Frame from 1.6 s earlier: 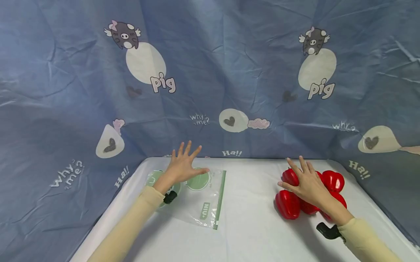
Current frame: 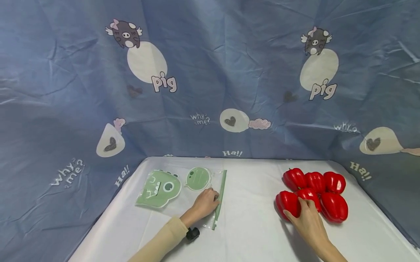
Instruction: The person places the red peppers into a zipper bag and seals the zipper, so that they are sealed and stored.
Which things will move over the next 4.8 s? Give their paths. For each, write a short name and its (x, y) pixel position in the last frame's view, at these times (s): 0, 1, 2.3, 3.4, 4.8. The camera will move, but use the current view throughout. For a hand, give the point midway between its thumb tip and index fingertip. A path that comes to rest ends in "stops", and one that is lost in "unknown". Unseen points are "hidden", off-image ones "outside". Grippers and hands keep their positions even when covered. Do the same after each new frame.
clear zipper bag with green print: (184, 195) (192, 188) stops
red bell pepper: (287, 205) (286, 203) (285, 199) (265, 183) (234, 193)
left hand: (215, 200) (215, 201) (212, 190) stops
right hand: (288, 206) (285, 205) (286, 201) (266, 185) (234, 194)

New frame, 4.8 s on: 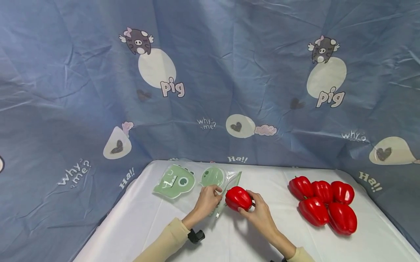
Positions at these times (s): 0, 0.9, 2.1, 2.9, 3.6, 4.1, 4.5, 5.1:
red bell pepper: (238, 199) (236, 203) (234, 200) (229, 198) (224, 200) (222, 200) (219, 199) (219, 199)
left hand: (217, 196) (217, 194) (223, 197) (223, 198) (225, 199) stops
right hand: (238, 199) (236, 204) (234, 199) (230, 198) (223, 203) (222, 204) (221, 204) (228, 203)

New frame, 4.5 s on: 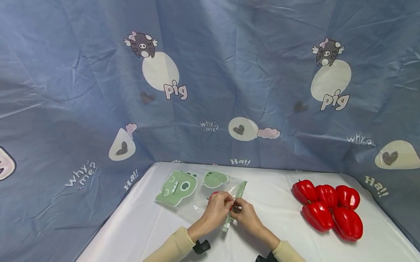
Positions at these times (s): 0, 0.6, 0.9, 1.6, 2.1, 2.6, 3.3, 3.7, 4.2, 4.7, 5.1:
red bell pepper: (318, 216) (318, 216) (318, 216) (318, 216) (318, 216) (318, 216) (317, 214) (317, 216) (313, 215) (311, 213) (309, 211)
right hand: (223, 207) (231, 206) (241, 206) (266, 207) (295, 200) (312, 201) (318, 208) (317, 212) (313, 216) (313, 216) (311, 213)

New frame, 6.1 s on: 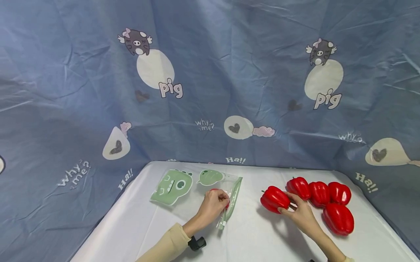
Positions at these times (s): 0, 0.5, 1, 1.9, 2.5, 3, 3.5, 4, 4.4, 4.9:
red bell pepper: (218, 199) (218, 199) (218, 199) (218, 199) (211, 199) (207, 197) (205, 195) (203, 195) (200, 193) (198, 193)
red bell pepper: (275, 199) (261, 200) (250, 205) (240, 206) (237, 207) (233, 207) (230, 206) (227, 206) (225, 204) (223, 203)
right hand: (277, 200) (262, 200) (251, 205) (241, 206) (236, 205) (233, 205) (231, 205) (227, 205) (225, 205) (223, 207)

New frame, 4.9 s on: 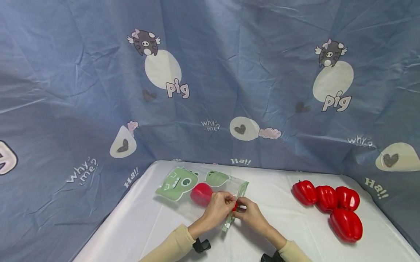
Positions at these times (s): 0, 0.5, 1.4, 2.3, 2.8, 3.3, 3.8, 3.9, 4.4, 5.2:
right hand: (227, 208) (225, 208) (235, 209) (245, 214) (255, 219) (275, 216) (298, 209) (301, 208) (330, 205) (349, 215)

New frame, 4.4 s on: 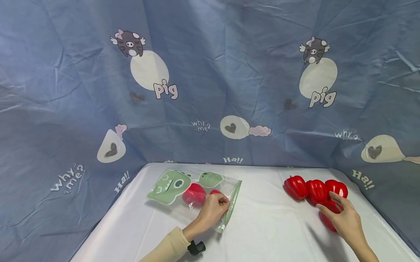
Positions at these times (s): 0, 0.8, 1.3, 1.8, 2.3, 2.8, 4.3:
red bell pepper: (333, 216) (338, 217) (334, 214) (332, 214) (332, 213) (332, 211) (311, 204)
right hand: (320, 199) (338, 208) (334, 211) (331, 214) (331, 217) (333, 214) (312, 205)

